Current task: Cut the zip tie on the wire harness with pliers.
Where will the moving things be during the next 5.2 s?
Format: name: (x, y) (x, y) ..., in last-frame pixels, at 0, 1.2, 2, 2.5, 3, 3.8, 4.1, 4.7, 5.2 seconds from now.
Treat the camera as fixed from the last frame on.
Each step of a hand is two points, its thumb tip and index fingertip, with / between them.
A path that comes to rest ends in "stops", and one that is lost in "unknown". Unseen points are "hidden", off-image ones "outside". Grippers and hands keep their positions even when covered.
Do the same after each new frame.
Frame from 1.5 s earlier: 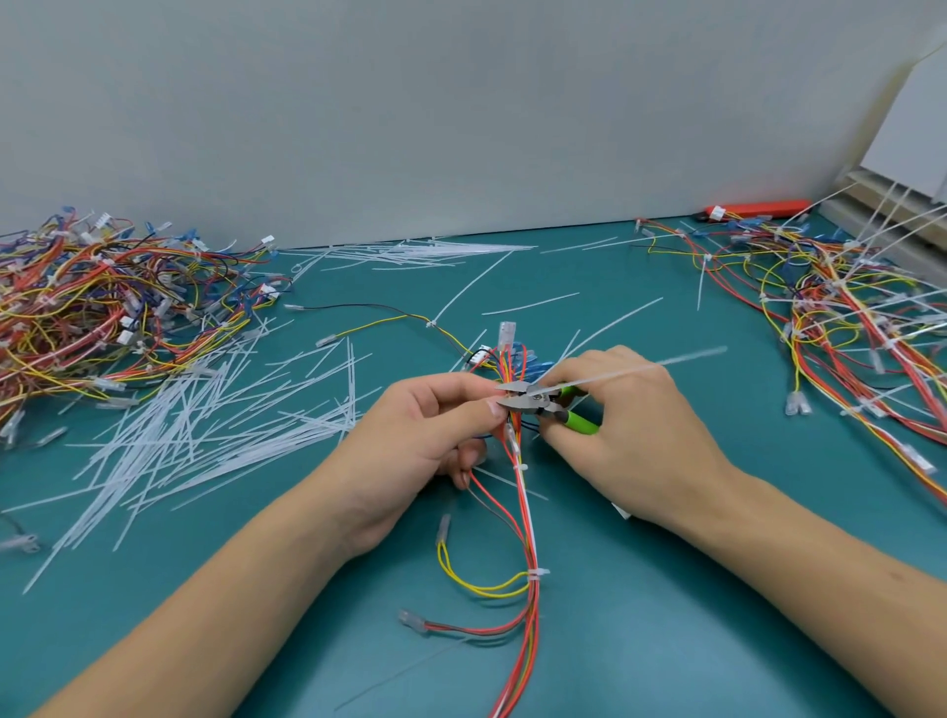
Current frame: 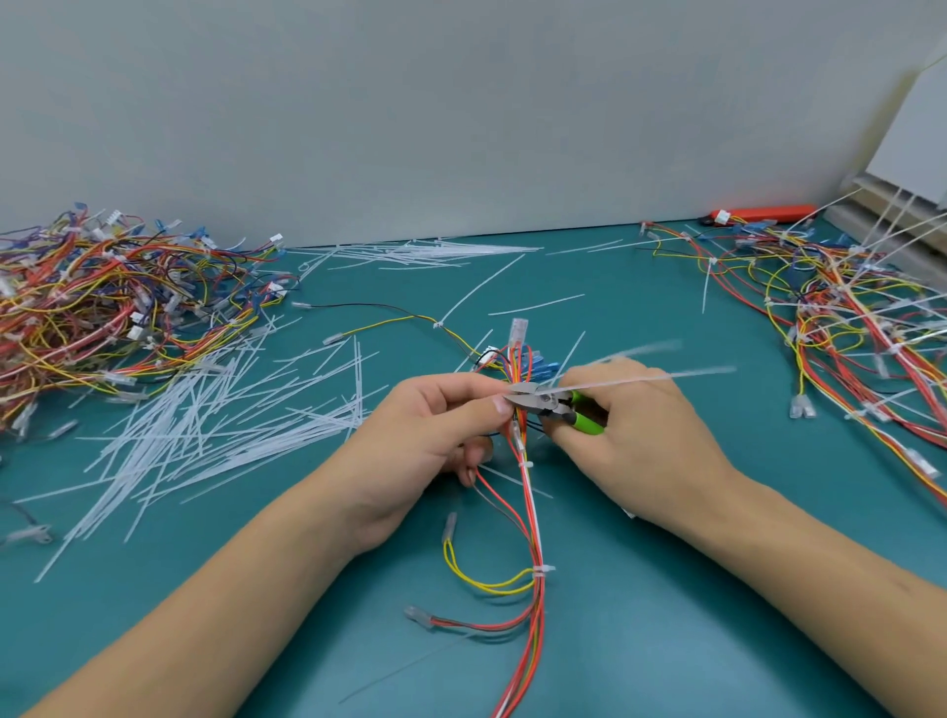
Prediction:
right hand: (550, 415)/(572, 430) (553, 412)/(544, 421) (551, 413)/(583, 429) (549, 416)/(546, 423) (552, 413)/(576, 431) (558, 418)/(606, 430) (547, 416)/(555, 421) (553, 416)/(601, 430) (558, 416)/(546, 416)

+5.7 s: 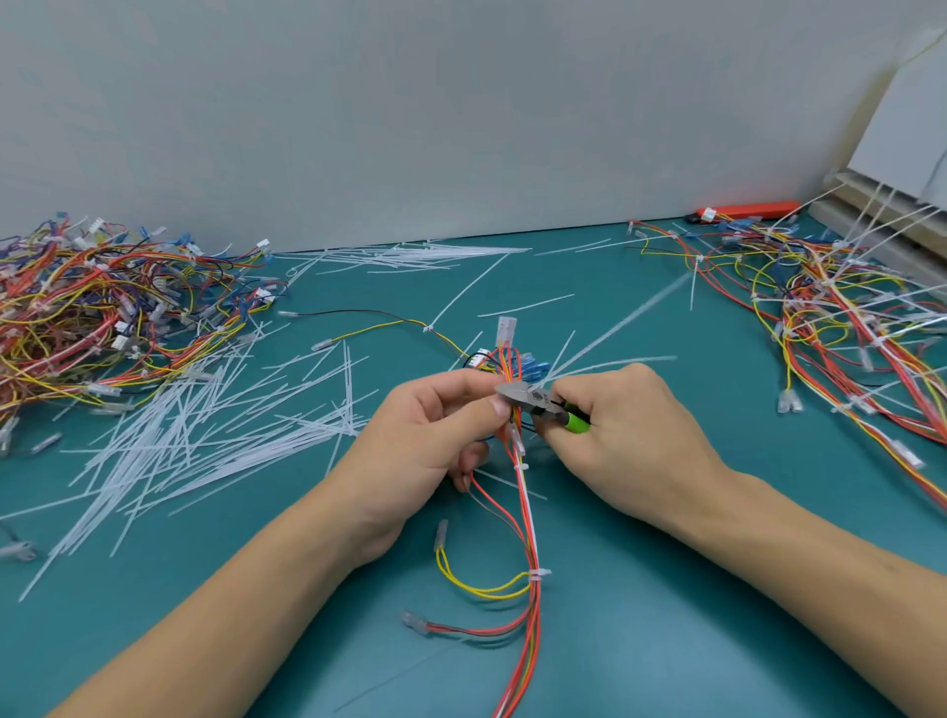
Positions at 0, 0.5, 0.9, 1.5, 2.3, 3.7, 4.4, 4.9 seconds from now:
right hand: (546, 415)/(592, 433) (539, 419)/(526, 406) (539, 414)/(579, 428) (541, 416)/(526, 412) (536, 403)/(549, 416) (538, 399)/(553, 416) (534, 416)/(563, 437) (539, 415)/(570, 430)

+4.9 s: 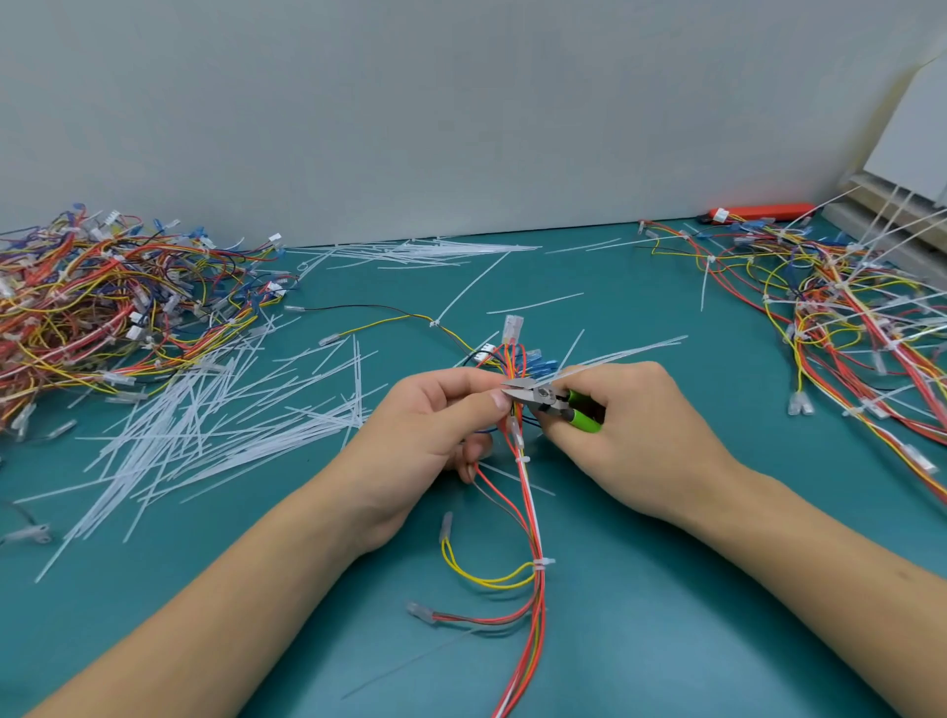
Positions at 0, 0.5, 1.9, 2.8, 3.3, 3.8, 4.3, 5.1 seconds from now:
green-handled cutting pliers: (556, 401) (555, 400) (575, 374) (554, 388) (549, 399) (549, 399) (549, 405) (548, 396)
multicolored wire harness with zip ties: (522, 459) (523, 458) (525, 465) (525, 462) (533, 471) (535, 474) (533, 474) (534, 466)
left hand: (509, 402)/(522, 400) (507, 402)/(527, 400) (523, 383)/(512, 413) (504, 397)/(502, 397) (512, 409)/(518, 406) (524, 417)/(520, 410) (505, 413)/(512, 415) (511, 401)/(516, 404)
right hand: (548, 411)/(579, 427) (545, 406)/(591, 426) (543, 387)/(543, 395) (533, 398)/(543, 395) (543, 408)/(544, 413) (549, 414)/(572, 427) (554, 430)/(551, 363) (550, 411)/(586, 424)

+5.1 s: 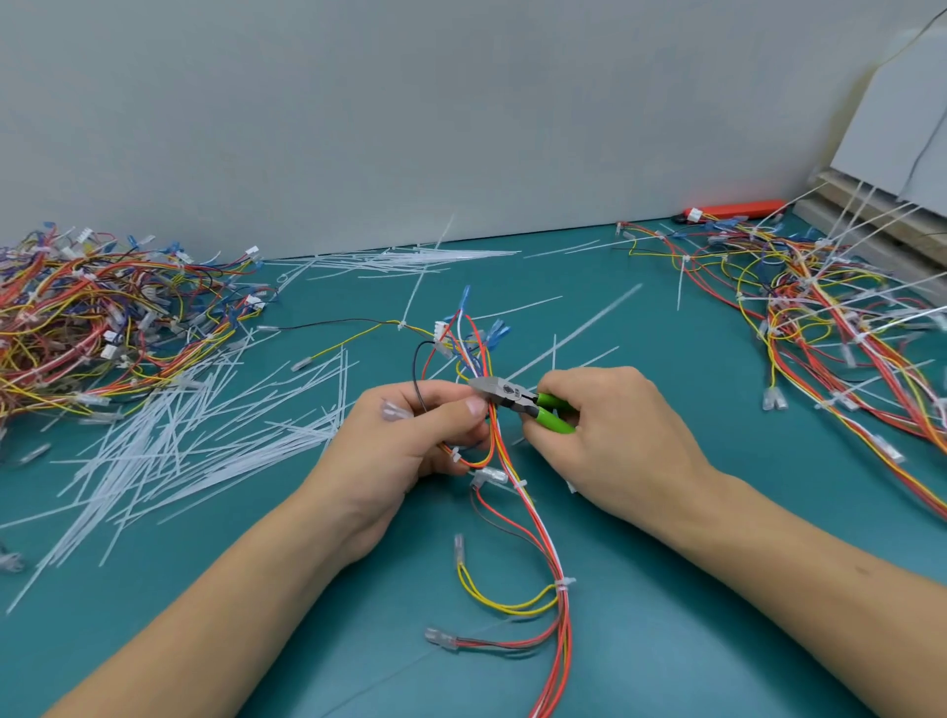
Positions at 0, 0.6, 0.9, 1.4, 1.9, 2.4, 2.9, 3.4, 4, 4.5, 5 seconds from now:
left hand: (487, 408)/(493, 411) (502, 423)/(491, 417) (495, 414)/(493, 417) stops
right hand: (529, 416)/(564, 428) (526, 422)/(546, 428) (531, 420)/(575, 436) (526, 423)/(515, 396) (530, 420)/(567, 434) (525, 422)/(514, 391) (529, 425)/(516, 406) (530, 424)/(512, 399) (532, 422)/(510, 393) (530, 425)/(535, 420) (531, 423)/(516, 384)

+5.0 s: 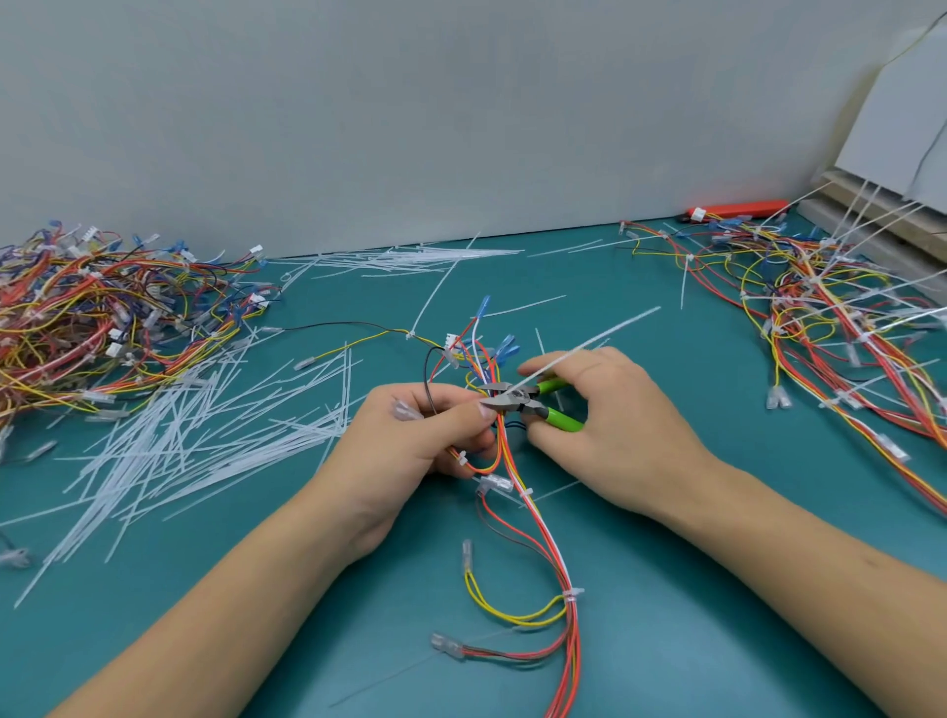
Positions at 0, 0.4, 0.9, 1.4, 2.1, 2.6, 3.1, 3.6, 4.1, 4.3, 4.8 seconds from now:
right hand: (534, 421)/(519, 382) (536, 423)/(522, 400) (528, 418)/(517, 398) (532, 419)/(539, 420) (529, 417)/(522, 391) (531, 416)/(543, 417) (537, 418)/(522, 396) (533, 419)/(524, 386) (533, 417)/(543, 417) (537, 416)/(568, 425) (538, 415)/(524, 387)

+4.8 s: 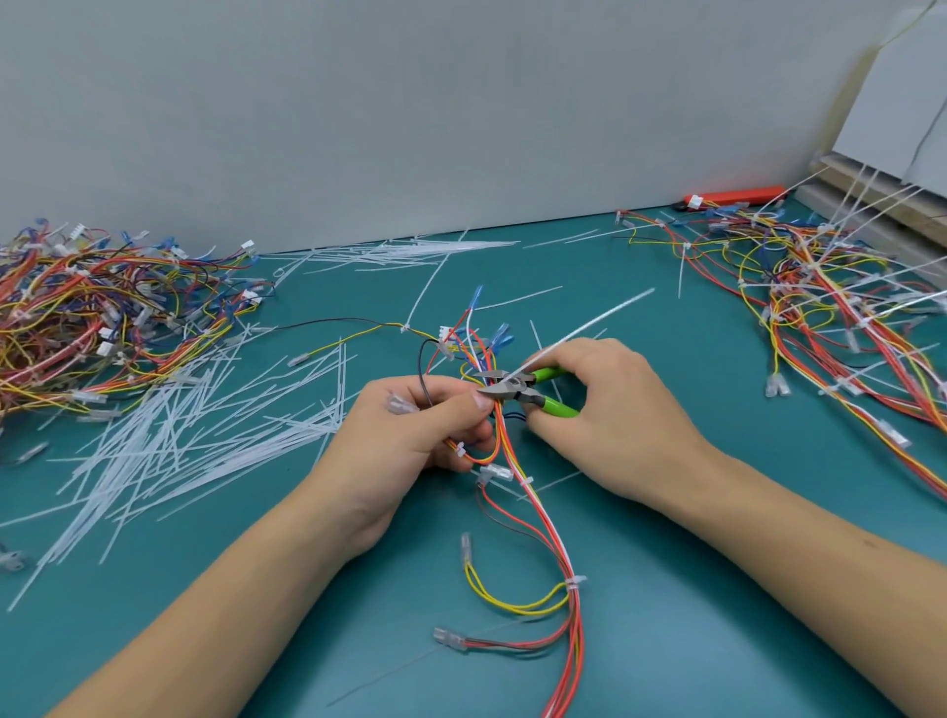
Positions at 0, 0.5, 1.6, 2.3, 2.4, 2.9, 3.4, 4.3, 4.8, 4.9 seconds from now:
right hand: (535, 407)/(521, 379) (533, 407)/(544, 410) (533, 408)/(518, 374) (529, 404)/(563, 411) (532, 402)/(580, 413) (534, 407)/(517, 383) (530, 402)/(573, 412) (532, 409)/(536, 408) (527, 402)/(521, 379) (528, 406)/(524, 392)

